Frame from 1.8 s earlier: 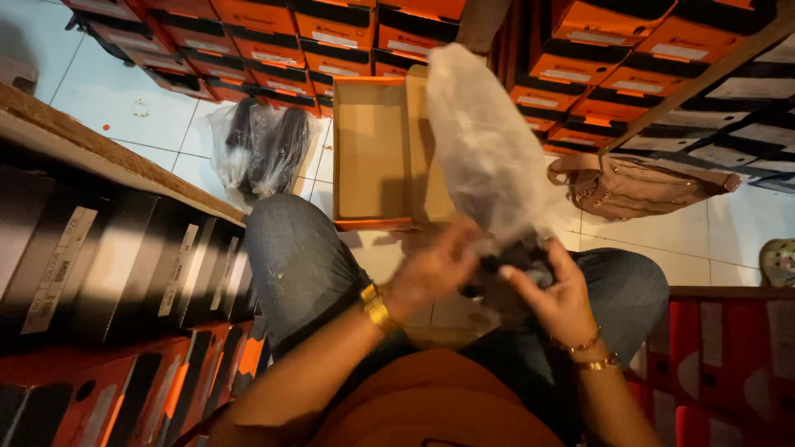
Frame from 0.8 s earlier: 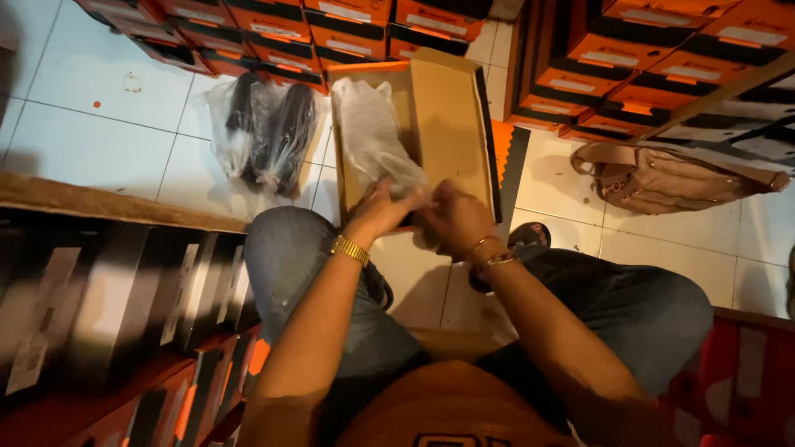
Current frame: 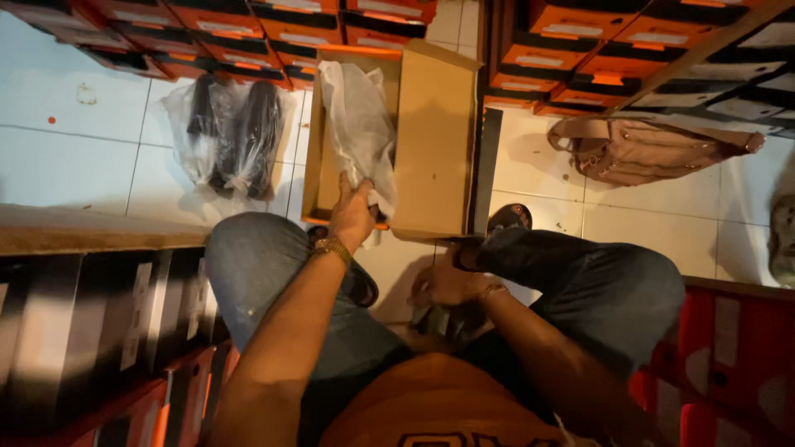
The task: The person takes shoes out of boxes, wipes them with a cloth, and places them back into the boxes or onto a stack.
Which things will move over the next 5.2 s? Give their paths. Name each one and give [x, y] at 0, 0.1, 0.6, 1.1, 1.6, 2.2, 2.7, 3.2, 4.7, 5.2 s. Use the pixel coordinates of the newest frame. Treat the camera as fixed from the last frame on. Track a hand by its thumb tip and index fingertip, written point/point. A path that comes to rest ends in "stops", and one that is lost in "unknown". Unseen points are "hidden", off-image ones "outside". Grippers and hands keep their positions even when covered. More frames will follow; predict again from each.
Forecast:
orange and black shoe box: [385, 139] [385, 139] [389, 125] [392, 121] [389, 132] [377, 145] [389, 139] [454, 159] [451, 149] [451, 148]
grey wiping cloth: [447, 319] [443, 306] [451, 250] [444, 241] [445, 248] [452, 253] [451, 242] [541, 294] [526, 229] [526, 230]
left hand: [379, 215]/[377, 187] [382, 210]/[367, 182] [351, 181]/[333, 174] [427, 200]/[411, 208] [382, 180]/[385, 181] [364, 179]/[351, 197] [393, 205]/[382, 209] [409, 218]/[421, 221] [414, 199]/[395, 192] [412, 199]/[399, 193]
right hand: [413, 296]/[419, 297] [421, 270]/[417, 271] [448, 230]/[461, 195] [448, 206]/[465, 191] [445, 237]/[456, 224] [438, 206]/[452, 194] [457, 200]/[457, 196] [524, 227]/[506, 245] [504, 199]/[515, 191] [504, 199]/[516, 191]

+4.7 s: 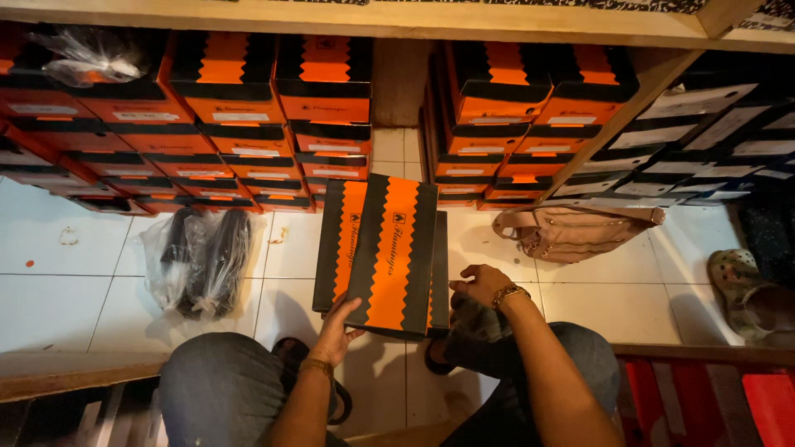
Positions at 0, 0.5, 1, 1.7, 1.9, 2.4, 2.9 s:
orange and black shoe box: [393, 255] [392, 254] [396, 216] [407, 220] [407, 217] [426, 213] [417, 170]
left hand: [364, 303]/[351, 298] [363, 303]/[355, 297] [369, 272]/[377, 279] [381, 269]/[378, 272] [386, 267]/[382, 268] [408, 256]/[370, 259] [391, 229]/[375, 222]
right hand: [449, 292]/[461, 283] [450, 292]/[462, 283] [453, 290]/[463, 280] [455, 286]/[466, 277] [458, 285]/[470, 277] [468, 280]/[476, 273] [468, 258]/[473, 267]

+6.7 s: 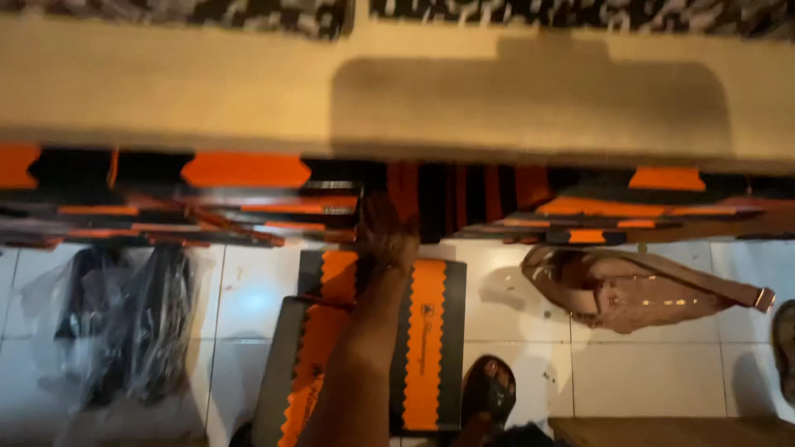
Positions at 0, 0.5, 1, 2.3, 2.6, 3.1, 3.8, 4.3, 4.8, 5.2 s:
orange and black shoe box: [402, 199] [400, 171] stops
grey wiping cloth: hidden hidden hidden outside outside [337, 275] [405, 322] outside outside [577, 440]
stack of orange and black shoe boxes: [255, 186] [255, 186] [255, 186] [255, 186] [255, 186] [283, 160] [350, 197] [482, 413] [520, 418] [515, 386]
left hand: [420, 219]/[382, 192] [389, 244]/[373, 210] [392, 303]/[394, 275] [219, 323]/[191, 306] [136, 290]/[176, 256] [225, 208]/[211, 201] [203, 286]/[258, 249] outside/[416, 436] outside [306, 438]/[271, 433]

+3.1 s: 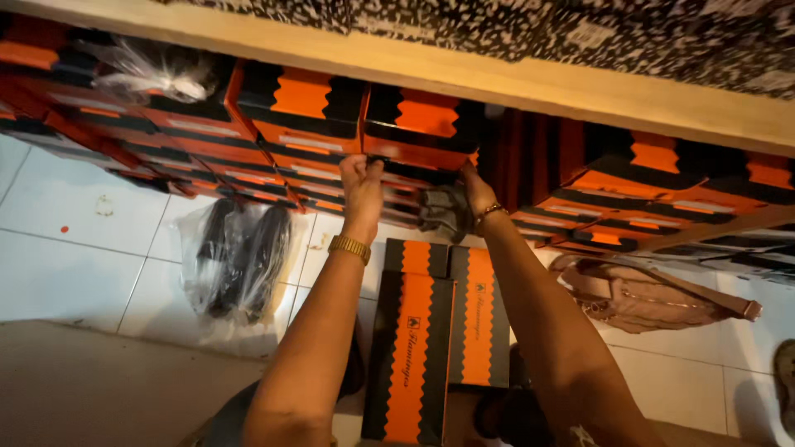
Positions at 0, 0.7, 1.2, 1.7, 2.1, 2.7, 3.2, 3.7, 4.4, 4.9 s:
grey wiping cloth: [445, 211] [463, 278] outside outside [590, 388] [622, 372] [533, 371] [546, 360] stops
stack of orange and black shoe boxes: [420, 137] [454, 168] [524, 338] [549, 357] [545, 339] [535, 333] stops
orange and black shoe box: hidden [411, 165] [411, 165] [411, 165] [411, 165] [411, 165] [412, 166] [415, 173] [449, 345] [447, 354]
left hand: [381, 160]/[365, 159] [395, 184]/[401, 185] [468, 375]/[469, 354] [479, 421]/[476, 412] [384, 349]/[355, 344] [408, 212]/[392, 224] [386, 208]/[379, 222] [378, 209]/[359, 209] [429, 339]/[391, 326] [391, 183]/[370, 210]
right hand: [448, 156]/[442, 182] [489, 270]/[485, 273] [543, 413]/[514, 409] [563, 386]/[555, 394] [598, 336]/[585, 347] [611, 342]/[607, 326] [495, 311]/[504, 271] [413, 225]/[442, 221] [445, 417]/[451, 406] [430, 207]/[444, 210]

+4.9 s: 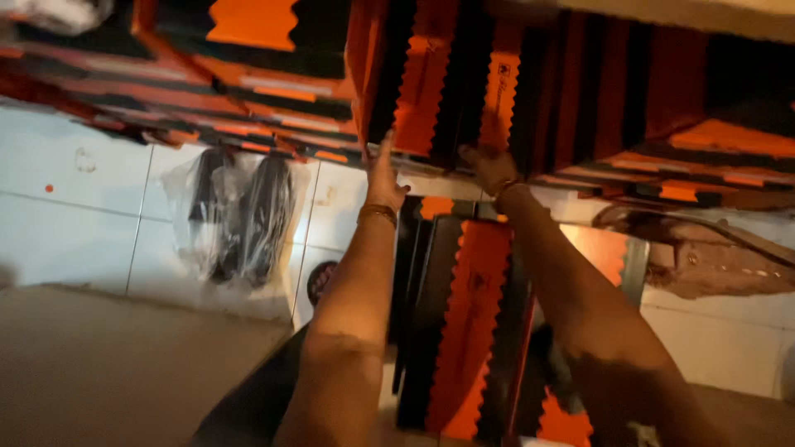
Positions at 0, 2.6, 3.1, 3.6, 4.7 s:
orange and black shoe box: [422, 84] hidden hidden [482, 355] [477, 400]
orange and black shoe box: hidden [421, 98] [422, 95] [421, 99] [420, 233]
left hand: [397, 125]/[375, 157] [398, 143]/[397, 175] [399, 134]/[398, 149] [388, 152]/[393, 160] [292, 340]/[290, 317]

